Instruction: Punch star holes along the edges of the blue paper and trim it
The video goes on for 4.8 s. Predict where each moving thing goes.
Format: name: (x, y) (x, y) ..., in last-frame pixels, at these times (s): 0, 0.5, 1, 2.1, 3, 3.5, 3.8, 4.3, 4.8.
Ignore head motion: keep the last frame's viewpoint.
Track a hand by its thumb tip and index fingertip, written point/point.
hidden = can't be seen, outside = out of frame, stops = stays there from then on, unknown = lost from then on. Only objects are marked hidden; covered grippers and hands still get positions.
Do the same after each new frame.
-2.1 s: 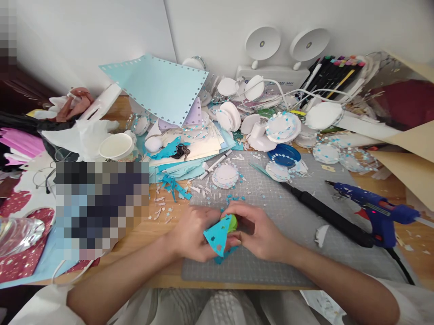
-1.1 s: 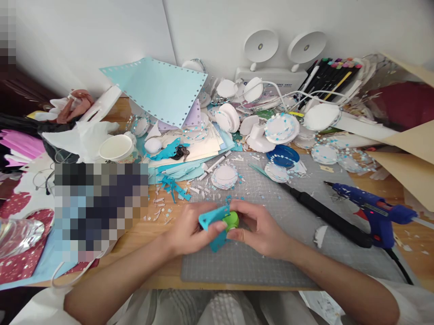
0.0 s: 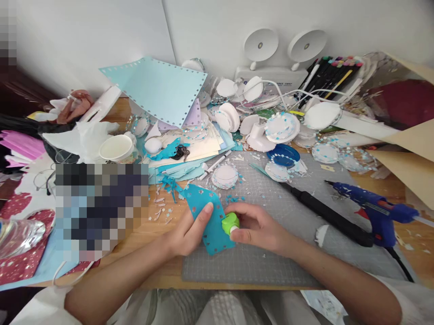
blue paper strip with star holes: (210, 219) (209, 216) (208, 216) (204, 216) (218, 227) (209, 209) (213, 207) (215, 210) (217, 211)
green craft punch: (231, 223) (233, 217) (235, 217) (228, 225) (232, 220) (235, 215) (240, 205) (247, 213) (249, 213)
left hand: (212, 206)/(203, 223) (207, 199)/(212, 214) (211, 205)/(209, 219) (216, 211)/(213, 226) (232, 237)/(216, 233) (212, 203)/(206, 223) (219, 202)/(209, 224) (225, 202)/(213, 217) (226, 204)/(213, 219)
right hand: (230, 235)/(226, 225) (229, 232)/(225, 217) (227, 230)/(227, 218) (220, 238)/(224, 225) (225, 233)/(228, 229) (234, 223)/(228, 215) (244, 206)/(232, 202) (231, 216)/(231, 219) (232, 216)/(233, 221)

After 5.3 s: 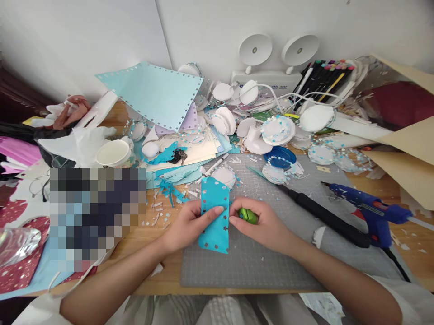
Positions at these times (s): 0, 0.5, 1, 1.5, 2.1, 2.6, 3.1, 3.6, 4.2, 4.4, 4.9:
blue paper strip with star holes: (215, 215) (215, 216) (215, 218) (215, 217) (210, 216) (209, 218) (207, 216) (205, 215) (205, 222) (204, 224) (202, 225)
green craft punch: (248, 216) (253, 208) (249, 206) (237, 210) (224, 216) (225, 216) (221, 212) (222, 211) (223, 211) (223, 213) (222, 215)
teal tweezers: (259, 173) (259, 173) (259, 173) (259, 173) (260, 177) (261, 184) (243, 213) (250, 219) (250, 217) (251, 218) (256, 217)
white paper disc with bead ring: (274, 174) (274, 174) (274, 174) (274, 174) (268, 174) (263, 173) (260, 184) stops
left hand: (223, 209)/(212, 224) (224, 210)/(214, 225) (225, 212)/(216, 227) (224, 214)/(224, 212) (231, 234)/(225, 208) (228, 233)/(227, 207) (228, 225)/(219, 203) (229, 226)/(222, 204) (229, 226)/(226, 203) (228, 228)/(229, 206) (228, 230)/(231, 210)
right hand: (232, 218)/(234, 223) (234, 208)/(229, 204) (235, 209)/(234, 208) (229, 225)/(237, 211) (258, 177)/(257, 170) (262, 189)/(262, 183) (242, 224)/(238, 210) (240, 224)/(233, 218) (242, 220)/(235, 215) (242, 222)/(234, 218) (245, 222)/(243, 220)

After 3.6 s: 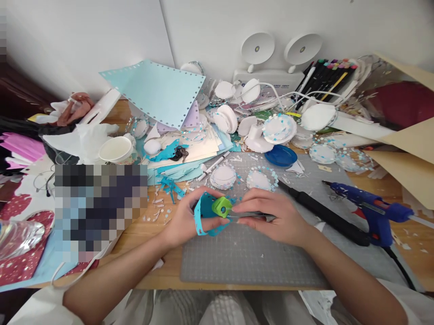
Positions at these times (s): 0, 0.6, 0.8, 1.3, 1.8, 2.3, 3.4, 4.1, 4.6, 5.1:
blue paper strip with star holes: (205, 212) (205, 219) (204, 221) (202, 222) (200, 220) (200, 220) (205, 203) (204, 201) (209, 230) (208, 235)
green craft punch: (222, 208) (223, 208) (223, 210) (222, 212) (221, 210) (221, 208) (248, 218) (240, 218) stops
teal tweezers: (250, 215) (249, 213) (251, 215) (256, 214) (250, 184) hidden (265, 185) stops
left hand: (229, 223)/(222, 201) (228, 223)/(226, 200) (228, 224)/(229, 203) (228, 227)/(231, 207) (225, 223)/(228, 206) (223, 217)/(226, 207) (202, 190)/(216, 198) (220, 215)/(210, 220) (221, 224)/(216, 223) (225, 225)/(226, 224)
right hand: (240, 221)/(233, 215) (242, 217)/(234, 212) (242, 219)/(234, 215) (245, 219)/(243, 217) (249, 186)/(243, 180) (263, 175)/(262, 156) (228, 224)/(232, 225) (236, 234)/(237, 216) (232, 240)/(239, 218) (230, 238)/(237, 219)

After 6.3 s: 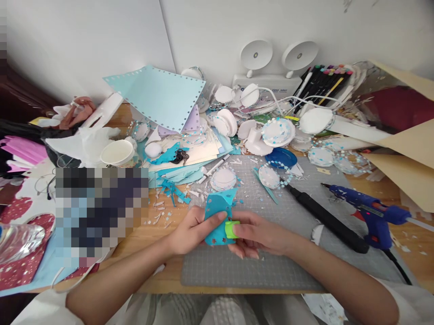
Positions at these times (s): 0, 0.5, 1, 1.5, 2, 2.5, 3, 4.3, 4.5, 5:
blue paper strip with star holes: (218, 217) (218, 215) (214, 203) (215, 203) (207, 194) (210, 197) (212, 207) (214, 205) (213, 207) (211, 203)
green craft punch: (232, 229) (233, 226) (234, 226) (236, 223) (226, 209) (231, 215) (232, 229) (228, 227) (228, 228) (234, 221)
left hand: (225, 216)/(209, 241) (226, 213)/(212, 238) (226, 224)/(225, 243) (228, 221)/(226, 241) (222, 203)/(220, 236) (225, 209)/(227, 234) (225, 219)/(217, 241) (237, 242)/(230, 235) (233, 241)/(229, 233) (219, 210)/(215, 231)
right hand: (231, 228)/(224, 236) (233, 222)/(231, 236) (231, 223)/(227, 233) (231, 226)/(228, 232) (223, 202)/(225, 221) (224, 209)/(220, 222) (228, 241)/(218, 238) (220, 242)/(234, 238) (221, 244)/(235, 239) (224, 218)/(240, 229)

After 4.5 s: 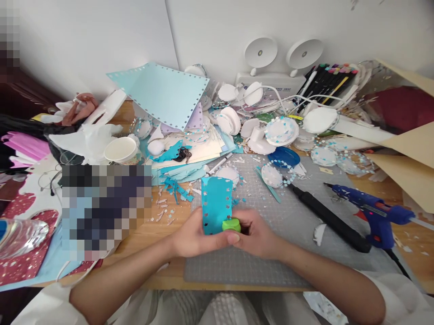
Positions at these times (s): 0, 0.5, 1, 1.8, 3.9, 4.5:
blue paper strip with star holes: (217, 205) (214, 201) (205, 196) (209, 199) (225, 238) (228, 244)
green craft punch: (231, 226) (237, 218) (253, 194) hidden (245, 184) (245, 184)
left hand: (237, 238)/(232, 230) (223, 207)/(218, 228) (216, 204)/(207, 224) (219, 208)/(209, 213) unknown
right hand: (225, 241)/(238, 236) (228, 216)/(243, 226) (250, 189)/(249, 208) (256, 187)/(242, 175) (249, 238)/(241, 229) (249, 237)/(241, 234)

